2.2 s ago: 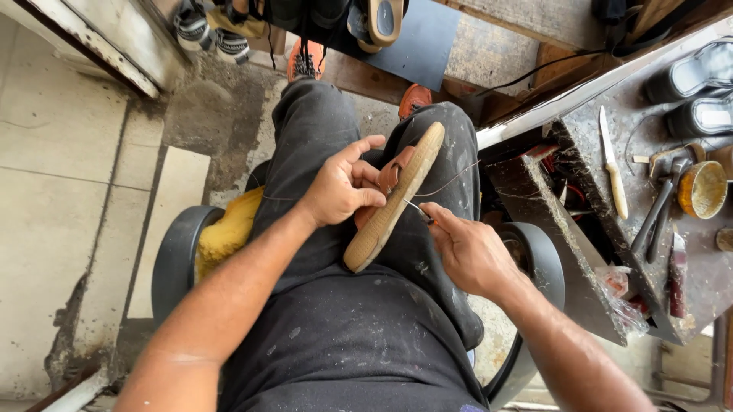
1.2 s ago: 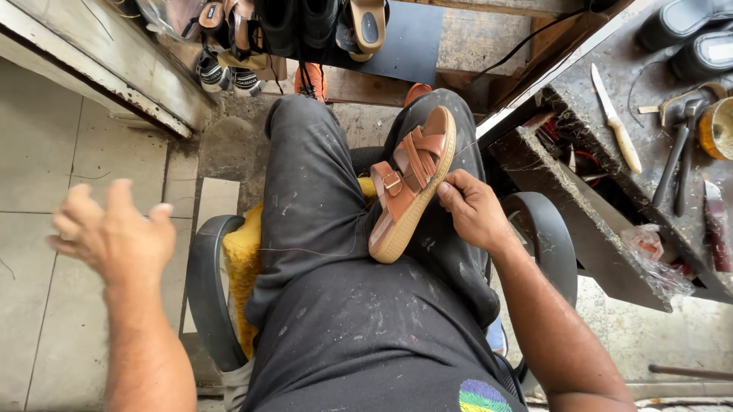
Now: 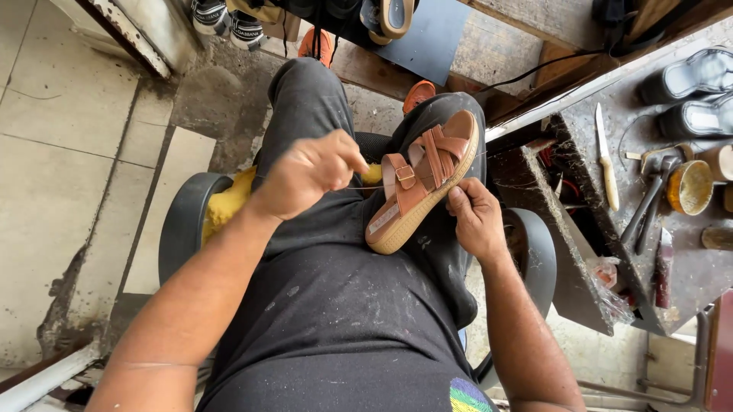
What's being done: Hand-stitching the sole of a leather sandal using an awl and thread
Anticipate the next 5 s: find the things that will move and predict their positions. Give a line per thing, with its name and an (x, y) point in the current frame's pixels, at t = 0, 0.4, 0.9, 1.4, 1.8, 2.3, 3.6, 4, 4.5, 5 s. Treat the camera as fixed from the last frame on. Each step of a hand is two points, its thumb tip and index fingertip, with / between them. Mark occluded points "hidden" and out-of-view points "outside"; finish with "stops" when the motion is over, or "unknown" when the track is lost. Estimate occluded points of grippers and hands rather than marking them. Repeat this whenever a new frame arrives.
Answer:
brown leather sandal: (423, 183) (423, 182) (423, 182) (419, 180) (422, 178) (425, 175) (389, 167) (387, 162) stops
orange-handled awl: hidden hidden hidden hidden hidden hidden (399, 242) (420, 264) stops
thin stitching thread: (369, 188) (295, 183) (335, 171) (355, 177) (290, 183) (299, 185) (448, 150) (445, 150) (420, 158) (407, 155)
left hand: (339, 169)/(346, 185) (416, 219)/(385, 196) (307, 173)/(295, 171) (250, 151)/(262, 157) (410, 233)/(388, 202) (429, 206)/(427, 186) (378, 187)/(367, 159) (374, 187)/(365, 163) (383, 191)/(368, 167) (376, 185)/(363, 160)
right hand: (456, 187)/(449, 198) (455, 189)/(449, 200) (451, 188)/(446, 198) (451, 186)/(450, 202) (453, 186)/(448, 197) (447, 186)/(441, 202) (396, 256)/(397, 229) (386, 156)/(393, 146) (443, 165)/(450, 161) (419, 163)/(432, 142)

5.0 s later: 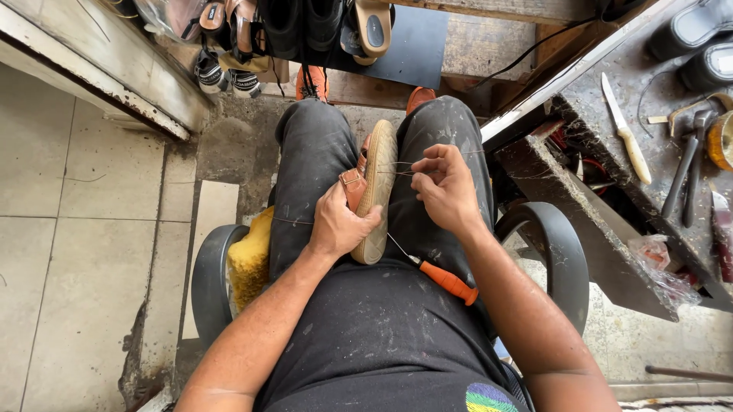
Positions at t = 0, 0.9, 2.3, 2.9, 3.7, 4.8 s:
brown leather sandal: (373, 191) (380, 191) (370, 196) (382, 197) (382, 197) (397, 188)
orange-handled awl: (439, 276) (439, 276) (439, 276) (439, 276) (434, 277) (445, 238)
thin stitching thread: (404, 171) (427, 193) (453, 173) (469, 193) (462, 177) (462, 177)
left hand: (376, 208)/(360, 186) (389, 212)/(370, 189) (384, 219)/(341, 211) (15, 279)/outside (321, 181)/(285, 146) (386, 211)/(374, 148)
right hand: (416, 177)/(426, 154) (515, 211)/(505, 210) (567, 175)/(564, 185) (582, 216)/(565, 242) (442, 296)/(453, 283) (445, 250)/(446, 225)

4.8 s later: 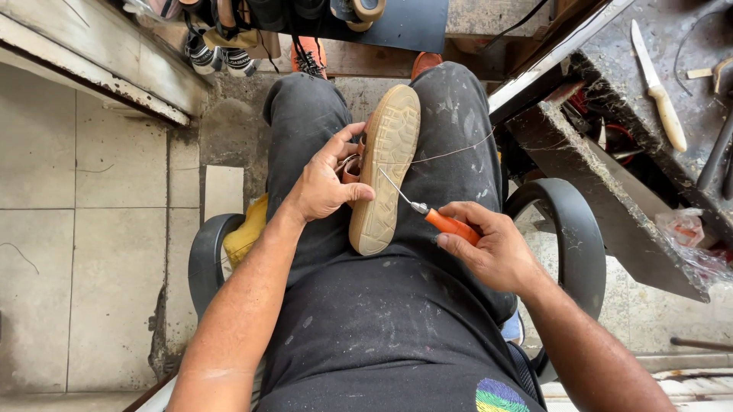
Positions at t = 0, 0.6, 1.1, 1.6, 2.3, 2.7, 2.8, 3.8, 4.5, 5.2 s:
brown leather sandal: (384, 171) (390, 175) (396, 178) (393, 178) (386, 174) (389, 174) (389, 175) (425, 185) (415, 186) (406, 186)
orange-handled awl: (441, 221) (458, 217) (469, 228) (465, 224) (442, 201) (437, 201) (430, 197) (478, 232) (469, 218) (461, 202)
thin stitching thread: (452, 152) (452, 152) (452, 152) (405, 181) (394, 176) (405, 176) (408, 176) (346, 164) (299, 227) (290, 220)
left hand: (374, 196)/(359, 126) (378, 200)/(378, 134) (388, 199)/(403, 139) (389, 203)/(408, 144) (389, 203)/(402, 152) (386, 201)/(399, 154) (388, 203)/(402, 154) (360, 213)/(357, 156) (289, 223)/(306, 234) (420, 223)/(411, 179)
right hand: (436, 237)/(438, 210) (471, 223)/(458, 211) (480, 237)/(464, 214) (475, 232)/(459, 211) (454, 215)/(435, 195) (443, 213)/(428, 192) (443, 214)/(424, 193) (460, 182)/(460, 184) (451, 188)/(451, 190) (435, 192)/(440, 199)

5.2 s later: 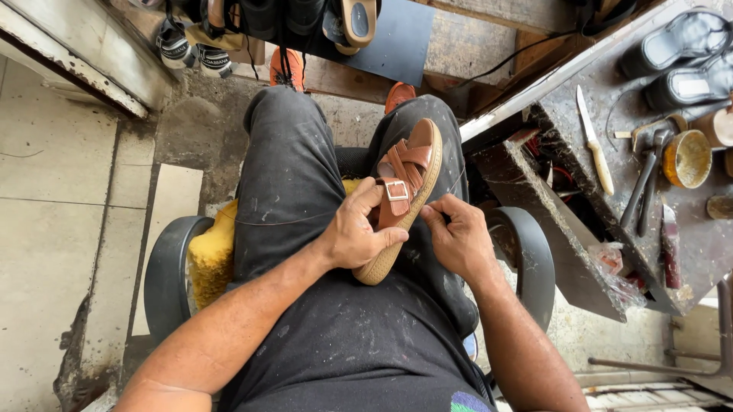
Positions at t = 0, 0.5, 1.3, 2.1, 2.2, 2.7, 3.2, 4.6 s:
brown leather sandal: (401, 199) (388, 195) (344, 190) (347, 191) (342, 192) (344, 191) (351, 190) (342, 192)
orange-handled awl: (446, 219) (426, 230) (394, 249) (423, 245) (435, 264) (408, 280) stops
thin stitching thread: (286, 222) (284, 222) (415, 175) (378, 180) (377, 178) (431, 170) (384, 202) (397, 182)
left hand: (412, 235)/(405, 192) (412, 244)/(382, 196) (347, 210)/(323, 185) (349, 214)/(323, 192) (343, 213)/(319, 191) (341, 213)/(321, 194) (359, 209)/(337, 188) (350, 214)/(315, 200)
right hand: (423, 207)/(427, 215) (399, 211)/(411, 207) (389, 252)/(386, 238) (403, 180)/(407, 170) (408, 202)/(418, 185) (372, 178)/(374, 166) (398, 255)/(411, 231) (436, 188)/(432, 189)

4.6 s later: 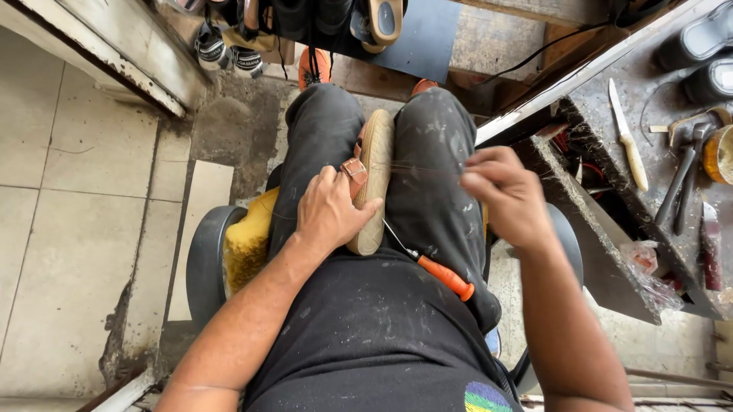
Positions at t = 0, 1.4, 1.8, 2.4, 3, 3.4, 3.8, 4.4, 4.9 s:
brown leather sandal: (371, 183) (379, 189) (403, 176) (400, 179) (403, 183) (399, 184) (399, 184) (407, 185) (421, 200)
orange-handled awl: (438, 271) (438, 271) (474, 259) (456, 235) (468, 226) (450, 218) (434, 209) hidden hidden
thin stitching thread: (426, 171) (473, 166) (473, 166) (473, 166) (473, 166) (434, 173) (435, 174) (459, 159) (375, 196)
left hand: (378, 205)/(345, 191) (386, 205)/(341, 154) (390, 200)/(370, 145) (378, 186)/(375, 158) (392, 197)/(392, 160) (391, 201)/(392, 166) (392, 201)/(395, 167) (403, 202)/(379, 134) (352, 203)/(355, 188)
right hand: (464, 178)/(460, 179) (433, 277)/(446, 262) (481, 265)/(464, 248) (446, 244)/(441, 223) (477, 230)/(454, 213) (464, 225)/(442, 209) (448, 224)/(426, 203) (427, 200)/(425, 197) (444, 206)/(443, 209)

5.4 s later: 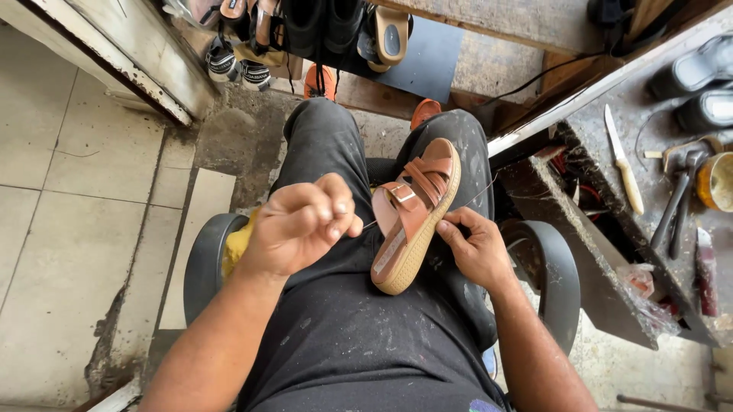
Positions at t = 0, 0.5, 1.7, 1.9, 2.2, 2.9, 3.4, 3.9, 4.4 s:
brown leather sandal: (416, 215) (414, 215) (375, 210) (373, 206) (373, 205) (375, 203) (376, 204) (371, 203) (380, 209)
orange-handled awl: hidden hidden (476, 253) (436, 261) (438, 289) stops
thin stitching thread: (369, 224) (302, 226) (428, 228) (410, 228) (433, 193) (405, 205) (422, 217) (413, 207) (418, 213)
left hand: (315, 214)/(326, 221) (422, 242)/(409, 209) (383, 236)/(356, 205) (379, 230)/(353, 201) (374, 224)/(350, 201) (379, 224)/(353, 200) (378, 223)/(354, 198) (373, 227)/(336, 210) (155, 194)/(125, 176)
right hand: (440, 219)/(439, 224) (436, 221)/(434, 227) (432, 254)/(468, 262) (422, 277)/(437, 237) (416, 245)/(418, 228) (448, 207)/(448, 197) (480, 286)/(479, 285) (436, 220)/(442, 222) (500, 268)/(495, 286)

